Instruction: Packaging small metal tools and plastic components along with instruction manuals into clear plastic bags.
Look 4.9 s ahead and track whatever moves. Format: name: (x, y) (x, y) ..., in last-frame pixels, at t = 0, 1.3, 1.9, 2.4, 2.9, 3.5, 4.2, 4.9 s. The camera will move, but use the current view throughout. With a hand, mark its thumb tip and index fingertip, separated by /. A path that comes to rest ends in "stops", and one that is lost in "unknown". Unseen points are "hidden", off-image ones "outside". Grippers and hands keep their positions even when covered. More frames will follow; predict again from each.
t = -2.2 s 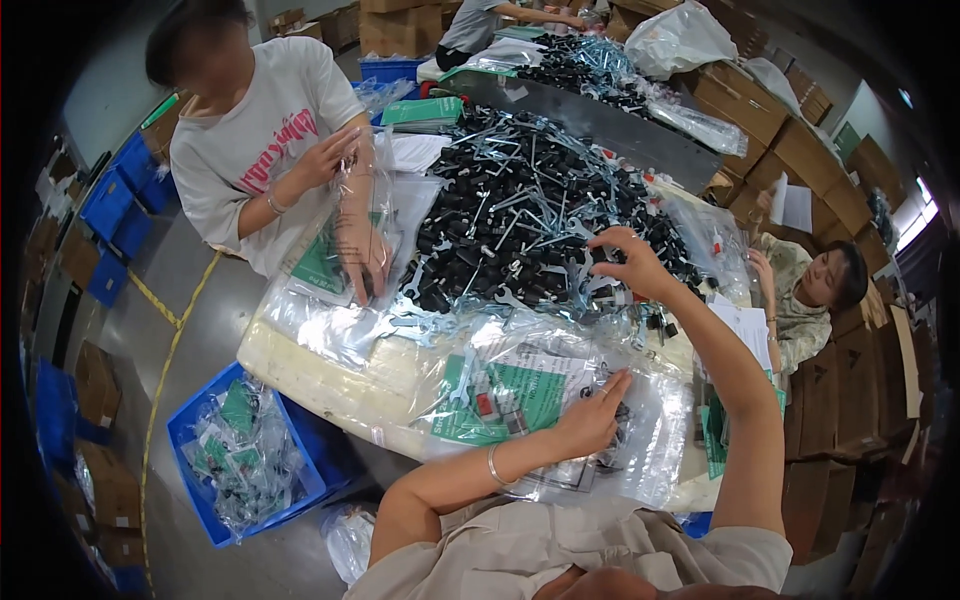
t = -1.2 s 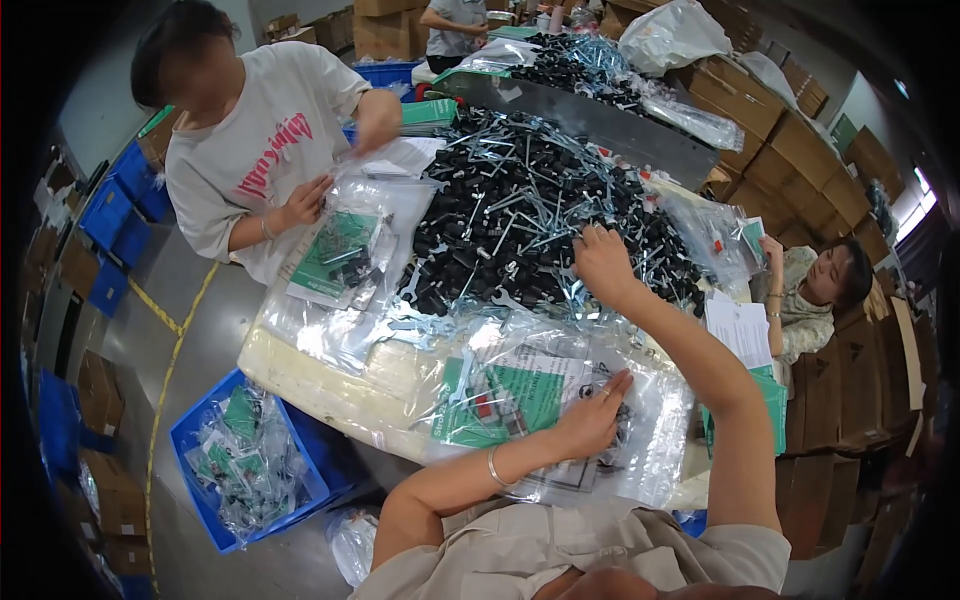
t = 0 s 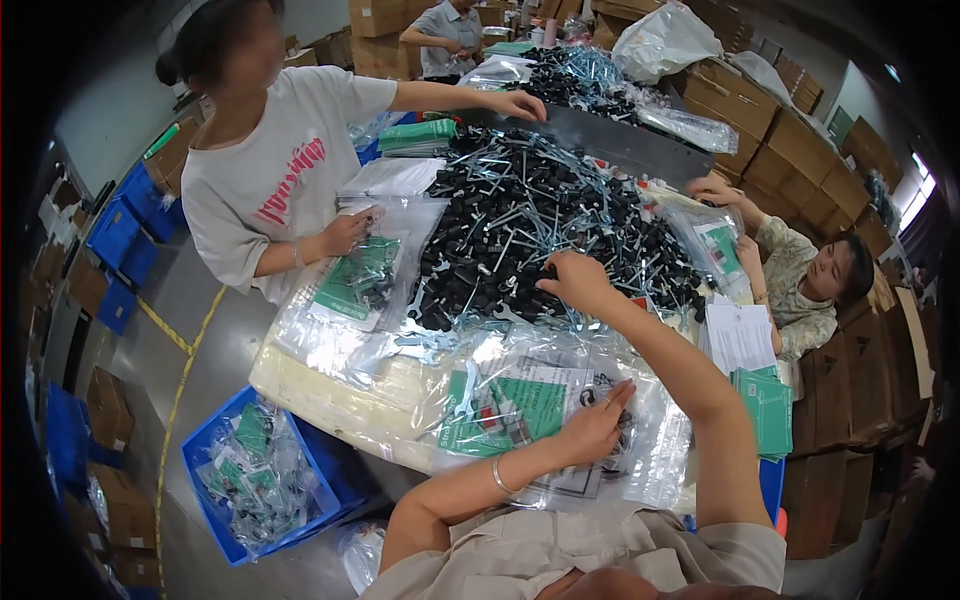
clear plastic bag with manual and parts: (537, 408) (542, 403) (577, 386) (742, 436) (846, 511) (792, 534) (809, 473) (596, 425)
handful of black plastic parts: (549, 270) (635, 387) hidden hidden hidden hidden hidden hidden
left hand: (610, 428)/(628, 383) (595, 398)/(622, 344) (534, 337)/(570, 258) (744, 363)/(772, 243) (862, 418)/(886, 358) (686, 406)/(701, 391) (666, 464)/(676, 490) (520, 409)/(506, 370)
right hand: (540, 284)/(557, 271) (634, 400)/(630, 388) (620, 424)/(612, 382) (775, 383)/(786, 369) (887, 470)/(891, 465) (812, 526)/(810, 527) (927, 392)/(931, 372) (722, 453)/(724, 445)

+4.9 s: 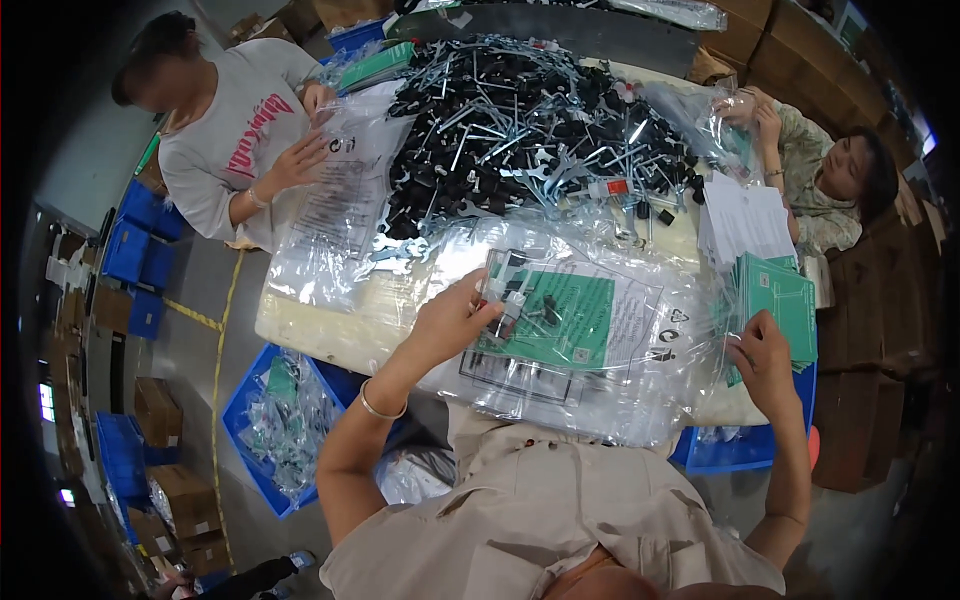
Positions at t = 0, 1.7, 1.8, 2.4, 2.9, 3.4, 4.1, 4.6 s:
clear plastic bag with manual and parts: (585, 322) (583, 323) (580, 326) (588, 331) (586, 336) (581, 337) (542, 292) (816, 318)
left hand: (498, 311)/(482, 271) (503, 348)/(502, 301) (503, 350)/(502, 304) (517, 366)/(528, 337) (521, 364)/(521, 319) (579, 410)/(602, 357) (519, 272)/(531, 245) (555, 278)/(572, 227)
right hand: (733, 356)/(735, 346) (558, 358)/(542, 344) (541, 356)/(526, 344) (633, 390)/(620, 372) (605, 340)/(585, 321) (702, 433)/(724, 381) (602, 339)/(589, 235) (913, 320)/(906, 276)

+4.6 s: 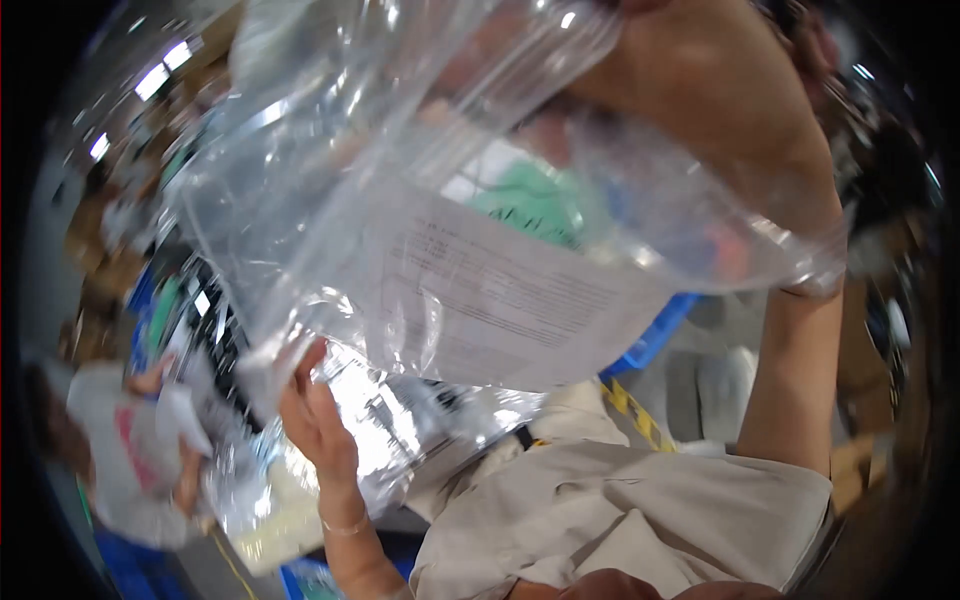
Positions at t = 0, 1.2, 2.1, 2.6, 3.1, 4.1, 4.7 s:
left hand: (319, 393)/(299, 354) (485, 382)/(460, 380) (475, 390)/(442, 372) (438, 391)/(437, 388) (398, 393)/(393, 394) (372, 406)/(376, 368) (381, 392)/(376, 369)
right hand: (471, 125)/(446, 110) (647, 297)/(646, 298) (452, 378)/(455, 377) (436, 385)/(449, 388) (442, 385)/(455, 387) (536, 275)/(536, 241) (531, 274)/(533, 255)

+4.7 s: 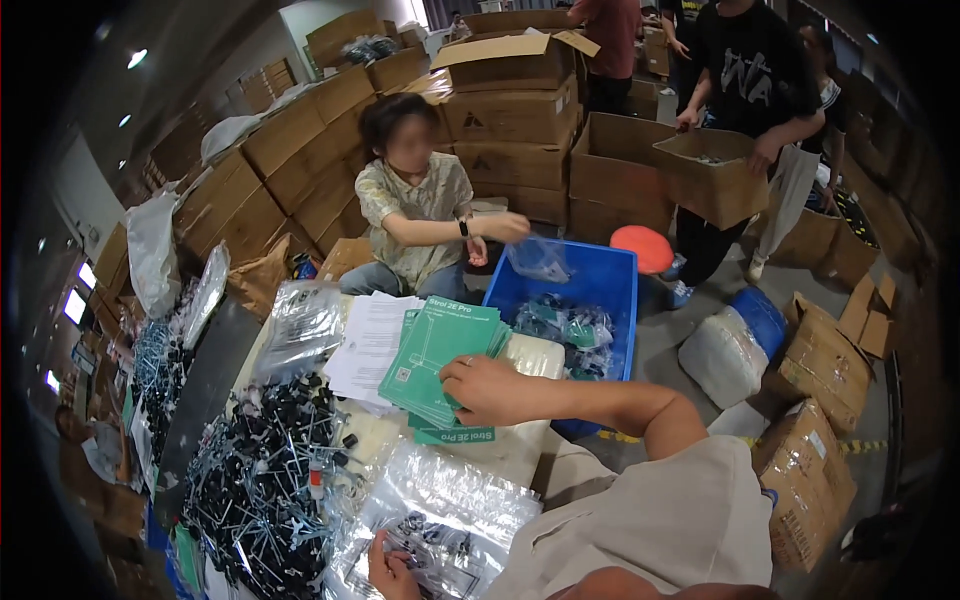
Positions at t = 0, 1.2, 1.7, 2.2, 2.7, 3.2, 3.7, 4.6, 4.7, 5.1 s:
clear plastic bag with printed warning: (435, 540) (432, 550) (429, 550) (422, 550) (430, 533) (452, 548) (444, 537) (403, 576) (401, 578) (406, 567)
green instruction manual: (442, 360) (368, 358) (353, 337) (380, 335) (374, 344) (352, 533) (336, 552) (412, 490) (412, 490) (440, 540)
white instruction sheet: (372, 345) (372, 345) (373, 341) (375, 343) (366, 360) (400, 501) (355, 517) (383, 482) (383, 482) (420, 537)
left hand: (396, 554)/(382, 537) (401, 553)/(392, 530) (402, 554)/(392, 531) (399, 557)/(391, 534) (386, 555)/(381, 536) (191, 489)/(192, 482) (191, 510)/(189, 503) (386, 577)/(333, 547) (403, 573)/(353, 539) (445, 551)/(398, 511)
right hand: (462, 409)/(456, 390) (390, 361)/(394, 356) (386, 337)/(389, 333) (372, 325)/(345, 320) (351, 316)/(351, 312) (345, 498)/(323, 479) (375, 525)/(367, 535) (430, 448)/(432, 437) (431, 449)/(434, 442) (444, 504)/(451, 505)

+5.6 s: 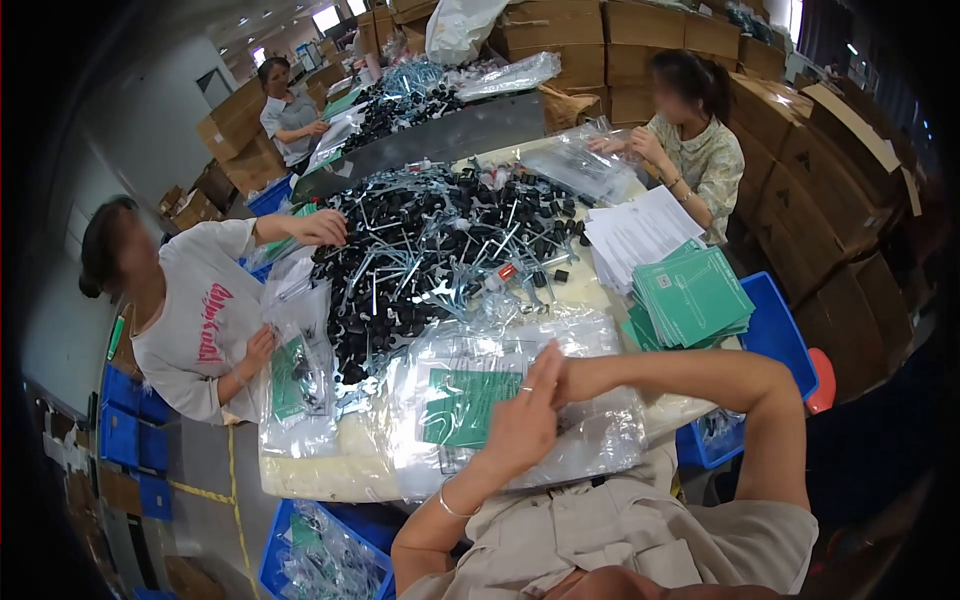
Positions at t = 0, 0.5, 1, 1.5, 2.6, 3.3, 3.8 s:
clear plastic bag with printed warning: (502, 402) (487, 393) (485, 395) (484, 394) (485, 395) (480, 395) (475, 394)
green instruction manual: (477, 408) (457, 405) stops
white instruction sheet: (480, 382) (458, 368) stops
handful of metal tools and small parts: hidden hidden (466, 237) (443, 270) (505, 267) (507, 180) (510, 177)
left hand: (550, 409)/(566, 354) (528, 391)/(534, 348) (531, 394)/(537, 352) (531, 391)/(539, 351) (529, 390)/(536, 353) stops
right hand: (542, 395)/(533, 390) (546, 262)/(541, 245) (489, 248)/(481, 242) (458, 283)/(455, 282) (522, 282)/(515, 268) (504, 177)/(512, 172) (516, 177)/(514, 166)

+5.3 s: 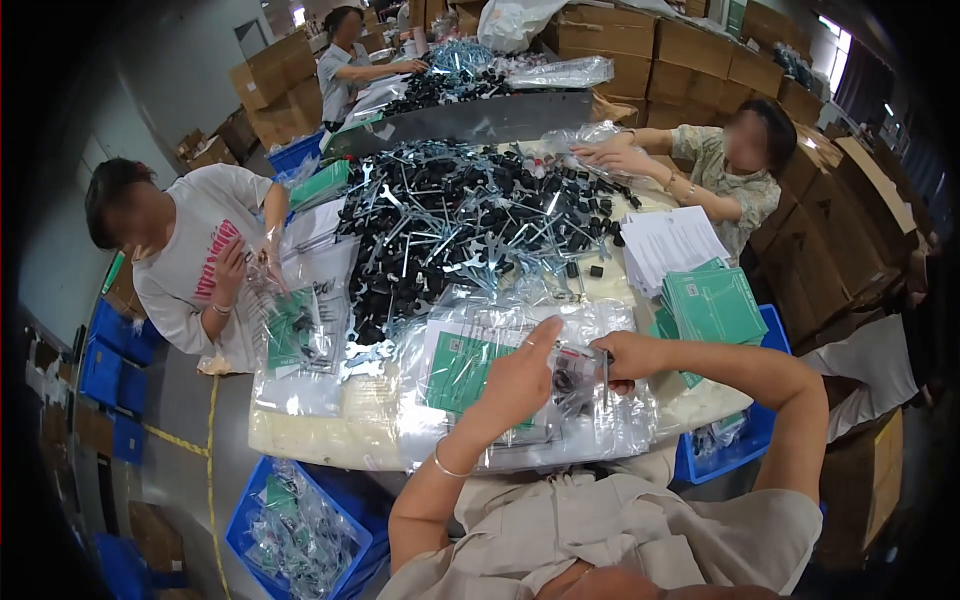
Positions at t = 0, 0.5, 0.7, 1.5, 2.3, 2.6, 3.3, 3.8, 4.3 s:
clear plastic bag with printed warning: (502, 375) (512, 384) (523, 376) (503, 385) (500, 386) (498, 386) (505, 379) (504, 386) (490, 378)
handful of metal tools and small parts: (588, 360) (478, 372) (454, 361) (452, 380) stops
handful of black plastic parts: hidden hidden hidden hidden (564, 233) (422, 254) (382, 286) (380, 279) (554, 325)
left hand: (540, 366)/(553, 321) (591, 404)/(627, 353) (592, 406)/(628, 353) (555, 378)/(568, 337) (561, 378)/(569, 338) (565, 377)/(573, 337) (572, 373)/(577, 339) (564, 376)/(573, 345) (548, 360)/(555, 324)
right hand: (599, 381)/(597, 377) (562, 378)/(541, 365) (547, 380)/(527, 368) (598, 281)/(593, 267) (566, 223)/(553, 220) (416, 266)/(414, 264) (391, 293)/(387, 286) (391, 288)/(378, 277) (550, 330)/(533, 316)

